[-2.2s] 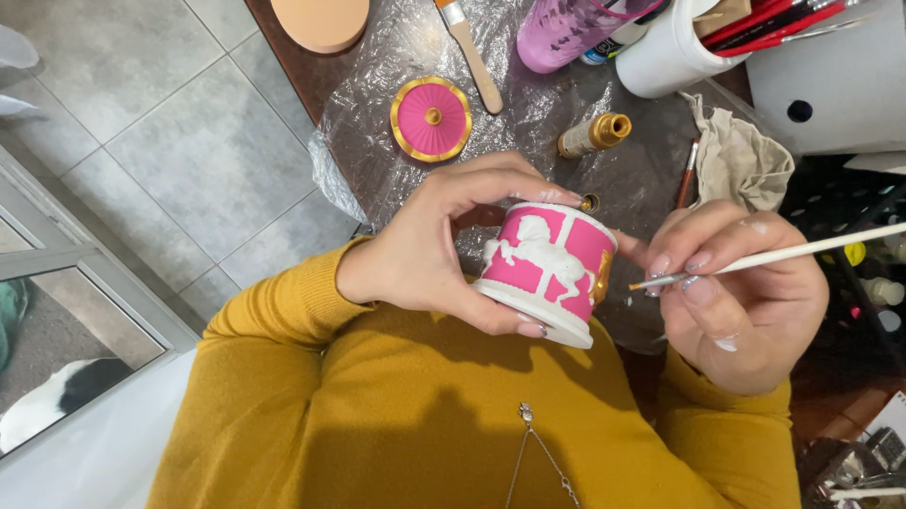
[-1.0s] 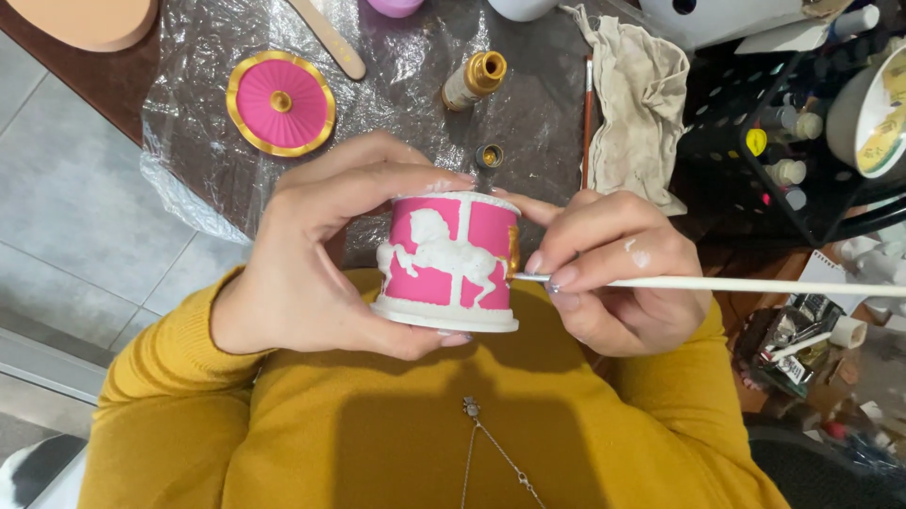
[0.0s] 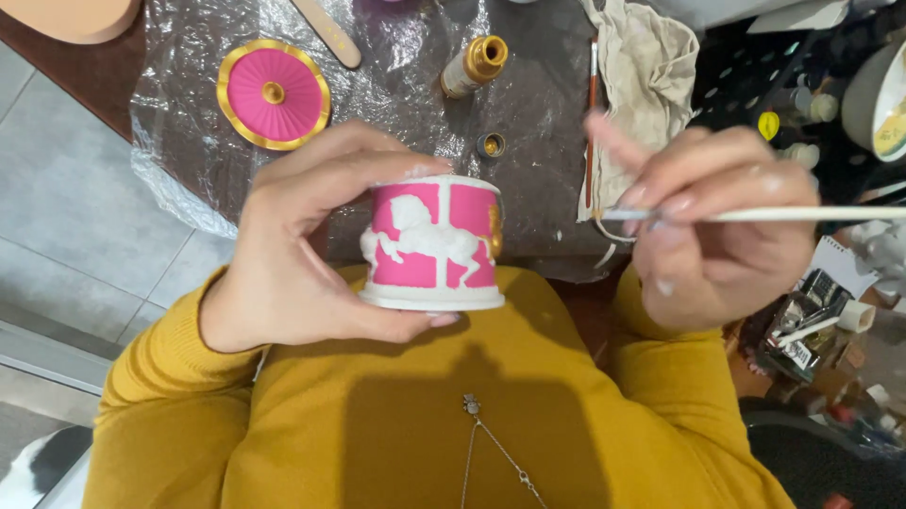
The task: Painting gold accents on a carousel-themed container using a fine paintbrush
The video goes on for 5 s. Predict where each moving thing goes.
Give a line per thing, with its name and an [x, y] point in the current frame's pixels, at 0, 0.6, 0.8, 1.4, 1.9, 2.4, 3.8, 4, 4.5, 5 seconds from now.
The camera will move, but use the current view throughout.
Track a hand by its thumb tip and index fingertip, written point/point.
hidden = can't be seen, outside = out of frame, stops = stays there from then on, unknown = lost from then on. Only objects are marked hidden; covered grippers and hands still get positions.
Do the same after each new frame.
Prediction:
pink and white carousel horse container: [433, 242] [422, 227] [424, 228] [428, 237] stops
fine white-handled paintbrush: [764, 213] [561, 158] [559, 157] [688, 179] [662, 223] [652, 231] [654, 247] [653, 246] stops
left hand: [454, 315]/[439, 173] [446, 284]/[420, 166] [447, 285]/[422, 167] [451, 296]/[432, 173] [457, 302]/[435, 179] [455, 299]/[441, 179] [450, 300]/[432, 175] [451, 303]/[437, 177] stops
right hand: [651, 216]/[668, 207] [512, 150]/[516, 152] [511, 149]/[516, 152] [576, 224]/[591, 209] [529, 249]/[527, 245] [520, 253]/[521, 246] [523, 259]/[527, 254] [527, 261]/[528, 253] [526, 259]/[526, 251] [529, 253]/[531, 247]

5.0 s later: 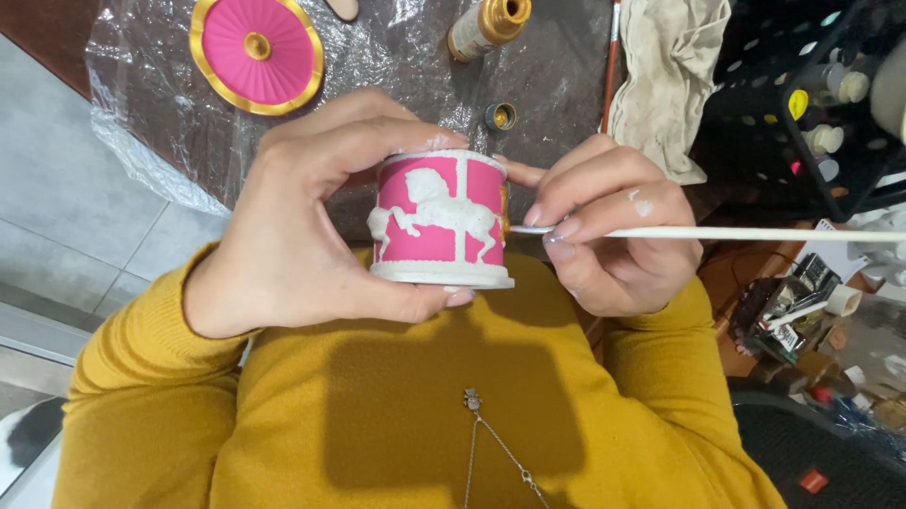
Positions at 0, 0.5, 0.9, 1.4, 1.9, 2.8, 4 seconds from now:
pink and white carousel horse container: [440, 218] [443, 230] [442, 232] [443, 235] stops
fine white-handled paintbrush: [708, 233] [705, 243] [702, 241] [702, 250] [703, 244] [715, 262] [710, 265]
left hand: [469, 294]/[457, 151] [476, 297]/[470, 155] [475, 298]/[474, 155] [483, 297]/[474, 158] [483, 304]/[477, 158] [457, 316]/[476, 164] [458, 319]/[473, 168]
right hand: [559, 240]/[561, 233] [555, 253]/[555, 245] [554, 250]/[554, 242] [548, 259]/[551, 251] [551, 249]/[555, 248] [565, 256]/[575, 247] [564, 262]/[570, 252]

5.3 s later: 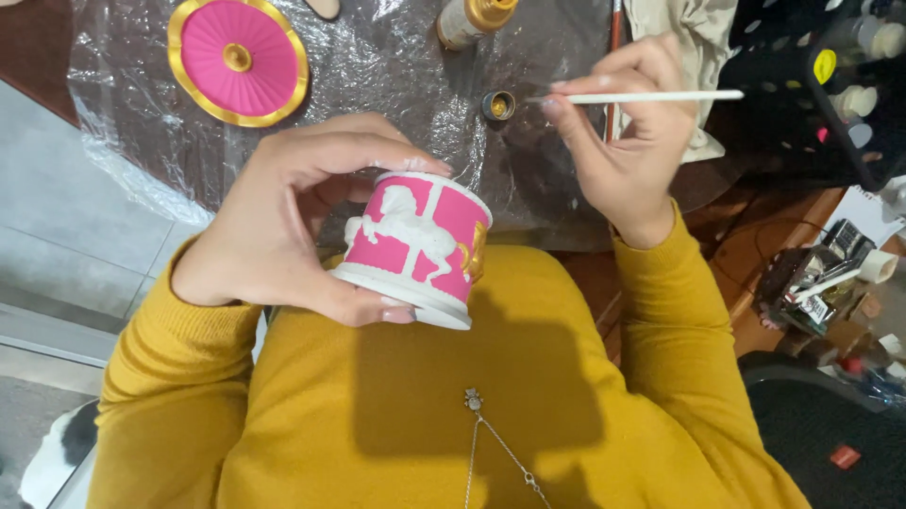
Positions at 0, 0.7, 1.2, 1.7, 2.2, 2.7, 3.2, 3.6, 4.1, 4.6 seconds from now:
fine white-handled paintbrush: [631, 98] [595, 98] [713, 150] [687, 165] [682, 165] [682, 167] [683, 168] [683, 169] stops
left hand: [408, 315]/[439, 176] [410, 321]/[443, 177] [420, 324]/[454, 175] [430, 312]/[461, 182] [433, 311]/[463, 188] [432, 311]/[461, 181] [435, 308]/[456, 178] [436, 307]/[458, 180] [439, 311]/[458, 182] [437, 309]/[464, 186]
right hand: [550, 92]/[559, 86] [523, 96]/[530, 91] [606, 218]/[590, 207] [534, 233]/[520, 222] [532, 232]/[518, 220] [533, 232]/[517, 220] [535, 232]/[516, 217] [537, 231]/[519, 216] [539, 234]/[520, 220] [536, 239]/[520, 224]

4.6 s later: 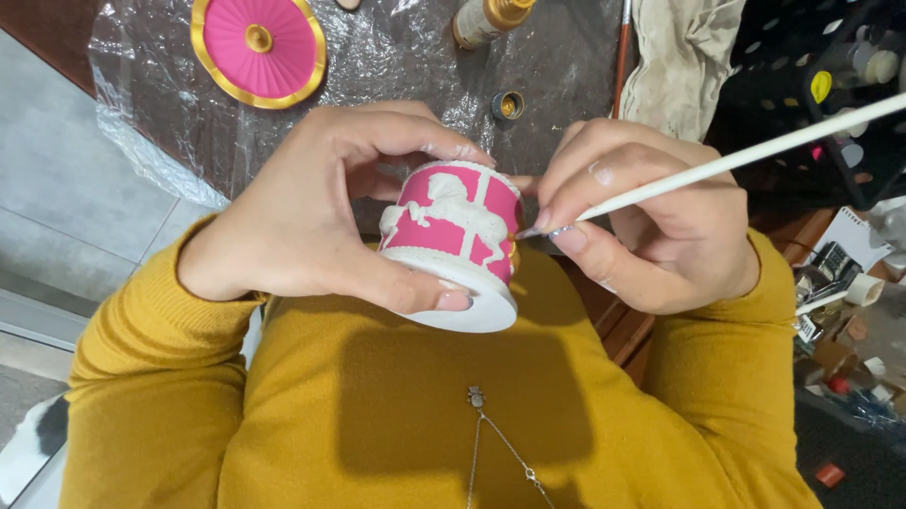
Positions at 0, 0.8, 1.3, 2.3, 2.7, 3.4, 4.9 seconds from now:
pink and white carousel horse container: [453, 245] [453, 245] [454, 245] [455, 239] [456, 240] [455, 243] [470, 224]
fine white-handled paintbrush: [704, 171] [704, 170] [705, 172] [708, 180] [710, 181] [780, 242] [674, 340]
left hand: [458, 299]/[486, 179] [457, 300]/[480, 177] [460, 305]/[482, 177] [473, 306]/[490, 181] [475, 307]/[489, 181] [476, 316]/[482, 160] [432, 304]/[459, 316]
right hand: [559, 231]/[542, 217] [556, 234]/[542, 218] [560, 234]/[546, 224] [559, 240]/[539, 225] [560, 244]/[541, 229] [691, 245]/[672, 237] [611, 293]/[602, 316]

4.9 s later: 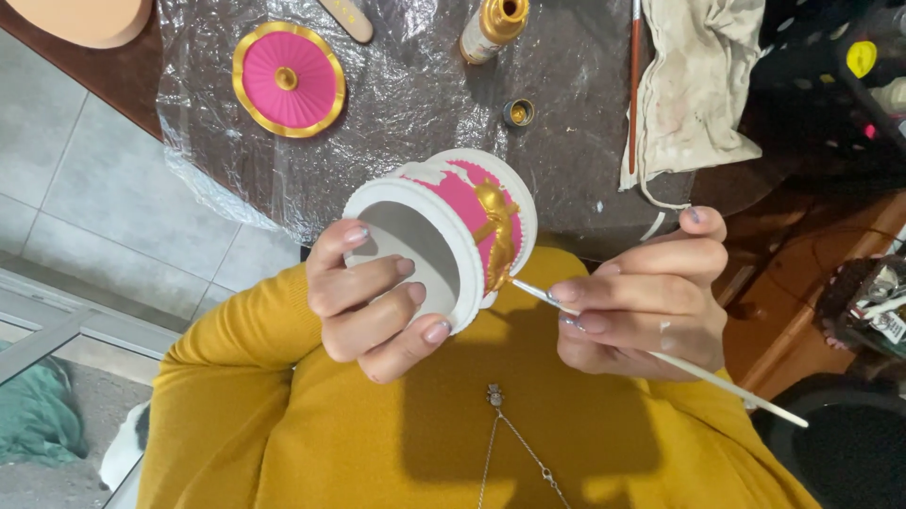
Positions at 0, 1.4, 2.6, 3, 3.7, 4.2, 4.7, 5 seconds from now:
pink and white carousel horse container: [442, 238] [444, 238] [448, 236] [449, 236] [449, 240] [469, 226] [477, 234] [475, 236]
fine white-handled paintbrush: [654, 351] [646, 367] [638, 385] [642, 386] [658, 369] [666, 367] [669, 341] [672, 337]
left hand: [409, 315]/[429, 326] [421, 316]/[441, 321] [438, 321]/[449, 322] [438, 319]/[450, 325] [434, 321]/[448, 325] [468, 295]/[408, 257] [494, 290]/[432, 180] [496, 296]/[432, 191]
right hand: [589, 301]/[578, 324] [580, 325]/[572, 337] [582, 332]/[600, 355] [599, 322]/[574, 348] [601, 313]/[581, 332] [599, 323]/[594, 326] [592, 289]/[600, 294] [585, 290]/[596, 292]

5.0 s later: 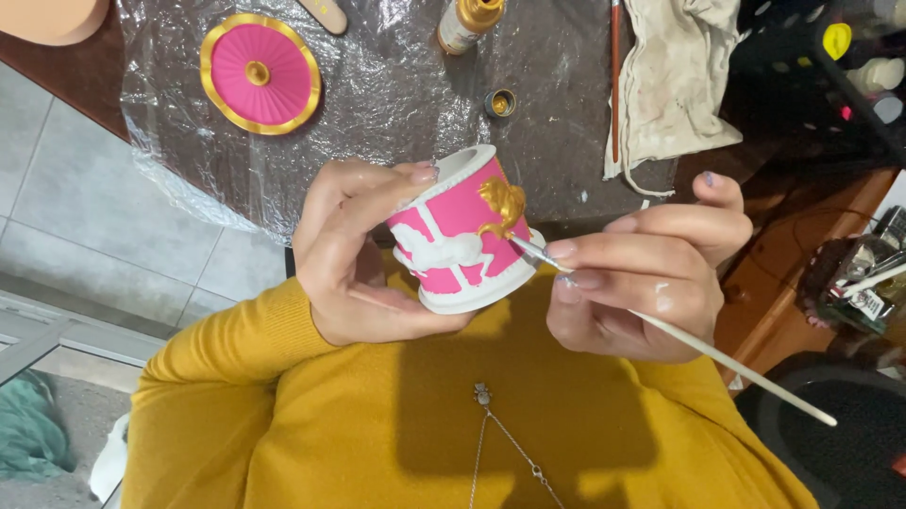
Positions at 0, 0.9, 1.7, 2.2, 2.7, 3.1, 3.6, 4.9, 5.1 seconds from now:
pink and white carousel horse container: [463, 230] [471, 234] [473, 243] [471, 244] [470, 246] [471, 239] [448, 171] [418, 207] [425, 208]
fine white-handled paintbrush: [664, 327] [722, 219] [710, 232] [710, 244] [730, 257] [659, 195] [597, 223] [614, 116] [594, 126]
left hand: [487, 291]/[416, 185] [471, 299]/[440, 162] [467, 312]/[445, 174] [464, 313]/[445, 174] [469, 303]/[437, 185] [462, 312]/[434, 215] [368, 188]/[443, 91] [344, 159]/[426, 152] [354, 162]/[440, 157]
right hand: [575, 281]/[587, 283] [628, 229]/[641, 225] [599, 241]/[613, 237] [600, 244]/[615, 245] [645, 241]/[667, 246] [621, 253]/[626, 192] [481, 311]/[586, 166] [547, 113]/[544, 116] [538, 117]/[533, 122]

